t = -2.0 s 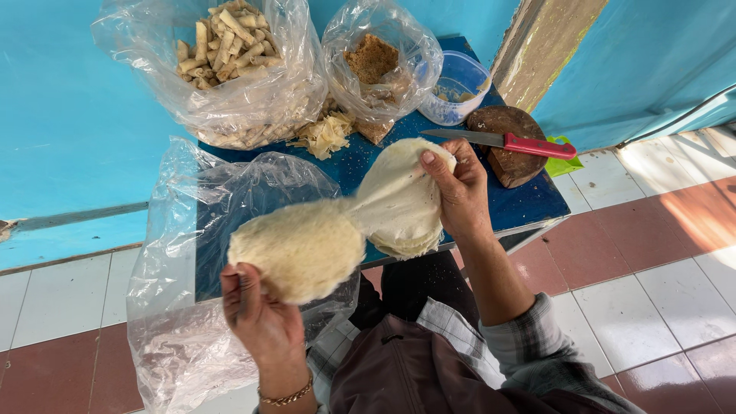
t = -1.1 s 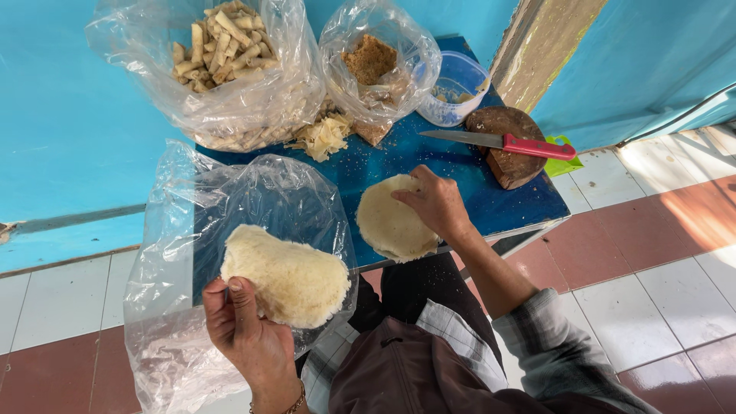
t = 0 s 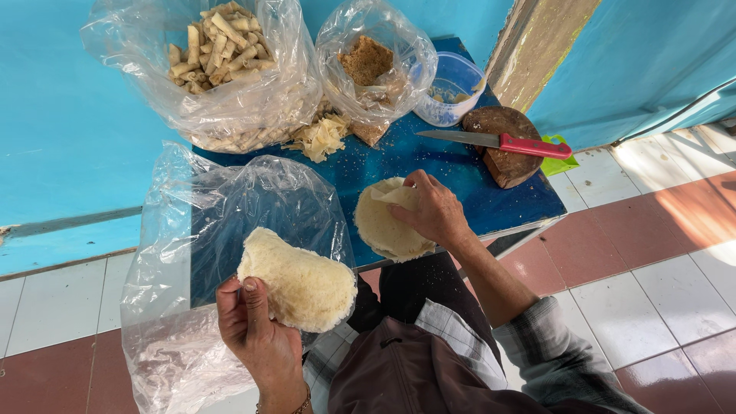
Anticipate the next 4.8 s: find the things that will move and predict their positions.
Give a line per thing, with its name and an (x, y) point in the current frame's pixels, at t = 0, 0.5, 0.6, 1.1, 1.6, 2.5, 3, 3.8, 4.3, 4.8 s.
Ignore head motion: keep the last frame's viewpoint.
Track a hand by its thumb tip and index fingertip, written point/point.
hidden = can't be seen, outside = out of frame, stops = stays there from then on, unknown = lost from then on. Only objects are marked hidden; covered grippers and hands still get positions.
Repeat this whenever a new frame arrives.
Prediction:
bunch of thin round wrappers: (299, 282) (302, 284) (309, 283) (368, 285) (366, 272) (377, 288) (376, 285) (308, 277) (262, 301) (275, 309)
thin round wrapper: hidden hidden hidden hidden hidden hidden hidden (402, 235) (379, 221) (387, 226)
left hand: (250, 284)/(251, 284) (257, 285)/(258, 284) (263, 282)/(264, 281) (341, 274)/(340, 262) (356, 284)/(353, 269) (352, 267)/(365, 263) (361, 270)/(371, 273) (256, 295)/(261, 289) (215, 306)/(228, 302) (234, 305)/(242, 297)
right hand: (391, 211)/(407, 186) (415, 197)/(417, 185) (417, 197)/(419, 187) (372, 279)/(373, 263) (396, 264)/(389, 261) (396, 254)/(394, 252) (387, 260)/(389, 257) (426, 203)/(434, 205) (389, 181)/(395, 180) (395, 198)/(401, 181)

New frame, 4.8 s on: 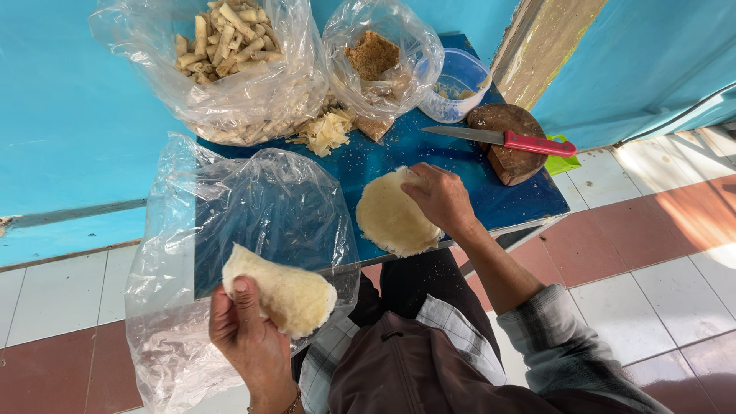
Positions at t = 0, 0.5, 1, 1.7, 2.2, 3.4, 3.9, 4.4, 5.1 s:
bunch of thin round wrappers: (282, 293) (352, 271) (366, 264) (374, 261) (384, 273) (375, 262) (386, 267) (394, 289) (389, 277)
left hand: (241, 288)/(248, 281) (316, 262)/(331, 252) (341, 268)/(350, 255) (383, 281)/(378, 270) (365, 271)/(370, 265) (389, 290)/(387, 283) (391, 294)/(389, 289) (388, 277)/(390, 276) (361, 279)/(364, 275)
right hand: (402, 187)/(409, 170) (429, 189)/(428, 173) (376, 292)/(382, 264) (396, 282)/(391, 277) (397, 288)/(396, 273) (406, 292)/(400, 282) (400, 295)/(403, 282) (402, 284)/(408, 266) (410, 247)/(420, 239)

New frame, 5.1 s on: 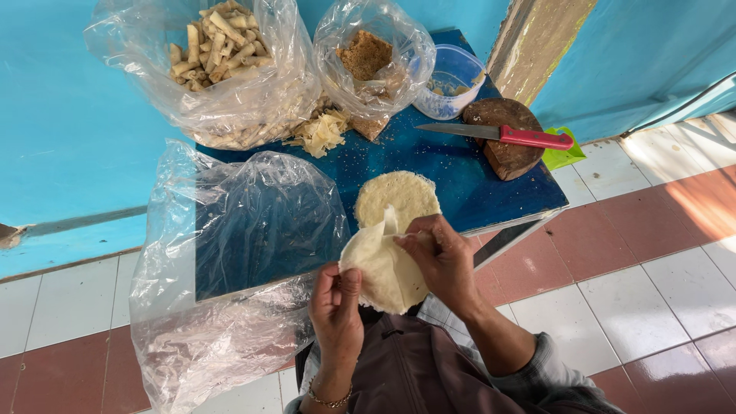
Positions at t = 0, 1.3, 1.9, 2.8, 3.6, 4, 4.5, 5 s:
bunch of thin round wrappers: (379, 270) (382, 272) (365, 294) (268, 276) (273, 296) (340, 275) (375, 276) (378, 281)
thin round wrapper: hidden hidden (390, 293) (395, 214) (393, 218) stops
left hand: (351, 273)/(355, 270) (371, 282)/(373, 276) (342, 278)/(346, 272) (223, 261)/(231, 260) (241, 278)/(247, 272) (322, 254)/(331, 249) (381, 296)/(371, 273) (372, 300)/(379, 296)
right hand: (400, 240)/(411, 232) (395, 251)/(401, 246) (386, 257)/(385, 251) (386, 197)/(392, 192) (387, 186)/(390, 175) (390, 202)/(398, 183) (386, 281)/(386, 271) (393, 281)/(390, 276)

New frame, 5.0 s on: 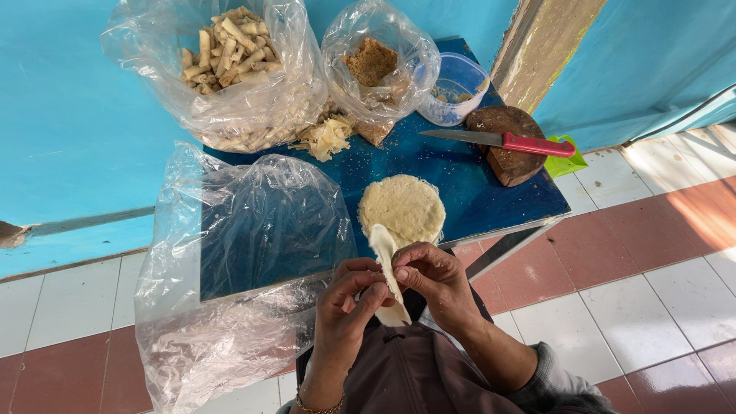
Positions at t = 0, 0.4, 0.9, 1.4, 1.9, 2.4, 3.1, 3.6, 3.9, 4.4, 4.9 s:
bunch of thin round wrappers: (386, 270) (385, 281) (381, 276) (391, 294) (389, 293) (389, 276) (400, 293) (409, 298) (408, 296) (407, 292) (403, 265)
left hand: (380, 288)/(387, 285) (385, 290)/(388, 288) (390, 289)/(388, 284) (386, 290)/(384, 288) (391, 296)/(384, 292) (398, 296)/(382, 277) (383, 280)/(384, 274) (389, 272)/(389, 265) (399, 285)/(400, 273) (394, 282)/(400, 276) (397, 289)/(400, 279)
right hand: (401, 270)/(398, 265) (398, 285)/(397, 275) (400, 296)/(398, 278) (406, 282)/(401, 281) (397, 302)/(401, 287) (397, 296)/(412, 281) (404, 275)/(402, 266) (417, 271)/(416, 264) (409, 275)/(411, 268) (407, 286)/(410, 269) (414, 288)/(426, 253)

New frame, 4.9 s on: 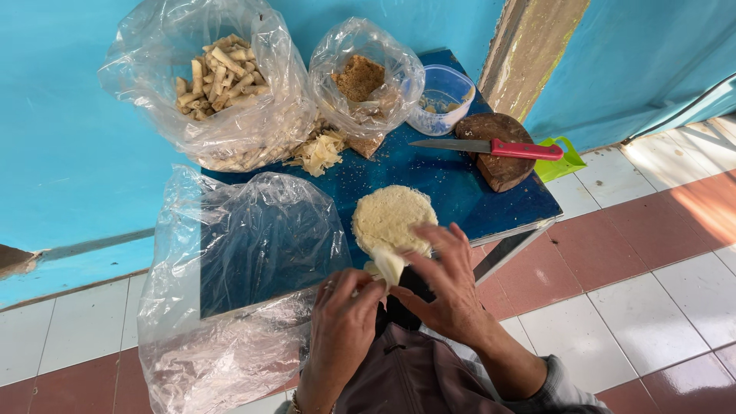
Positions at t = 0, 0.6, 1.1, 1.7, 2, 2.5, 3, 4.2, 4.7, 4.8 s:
bunch of thin round wrappers: (385, 268) (398, 292) (396, 302) (370, 289) (368, 279) (375, 268) (438, 232) (421, 234) stops
thin round wrapper: hidden hidden hidden (416, 288) (426, 276) (455, 266) (542, 250) (522, 256) (458, 286) (452, 281)
left hand: (380, 292)/(382, 282) (378, 283)/(371, 281) (376, 286)/(376, 283) (340, 287)/(344, 289) (325, 273)/(328, 274) (319, 265)/(322, 267) (436, 191)/(431, 194) (391, 231)/(389, 193) (449, 276)/(450, 256) (433, 268)/(435, 268)
right hand: (396, 290)/(404, 255) (416, 291)/(421, 277) (394, 293)/(396, 287) (431, 261)/(428, 260) (455, 244)/(448, 248) (501, 239)/(492, 236) (586, 214)/(571, 214) (556, 221)/(544, 218) (480, 246)/(465, 250) (475, 245)/(461, 248)

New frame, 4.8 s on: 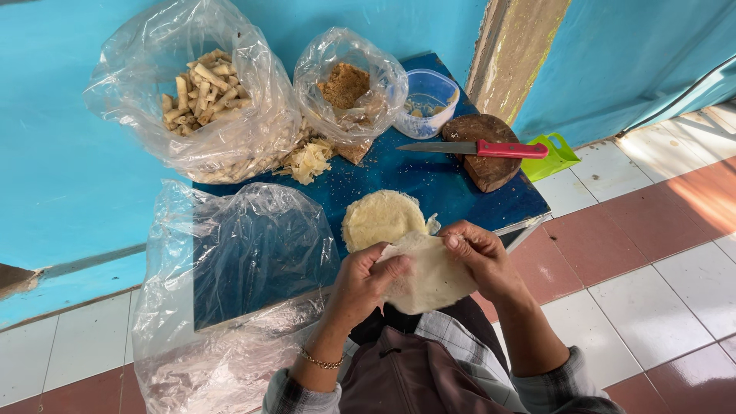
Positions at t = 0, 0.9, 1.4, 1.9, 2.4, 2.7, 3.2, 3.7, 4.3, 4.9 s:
thin round wrapper: (428, 273) (385, 173) (382, 220) (386, 228) hidden hidden hidden hidden hidden hidden
stack of round wrappers: (384, 223) (384, 223) (384, 223) (384, 223) (382, 226) (377, 229) (373, 220) (375, 189) (375, 169) (388, 173)
empty clear plastic bag: (229, 299) (229, 299) (229, 299) (229, 299) (206, 308) (208, 296) (251, 282) (248, 265) stops
red-handled knife: (475, 147) (475, 147) (475, 147) (475, 147) (475, 147) (475, 147) (475, 147) (475, 144) (524, 104) (504, 119)
left hand: (408, 260)/(412, 260) (377, 168)/(387, 163) (377, 237)/(385, 233) (390, 267)/(388, 232) (280, 214)/(249, 177) (312, 213)/(284, 184) (301, 165)/(298, 122) (379, 193)/(365, 172) (385, 192)/(370, 183) (405, 180)/(380, 168)
right hand: (451, 236)/(438, 239) (389, 175)/(387, 163) (408, 238)/(398, 230) (414, 212)/(409, 195) (377, 211)/(382, 182) (374, 210)/(372, 180) (369, 192)/(373, 163) (479, 135)/(473, 109) (494, 109)/(519, 101) (477, 120)/(503, 118)

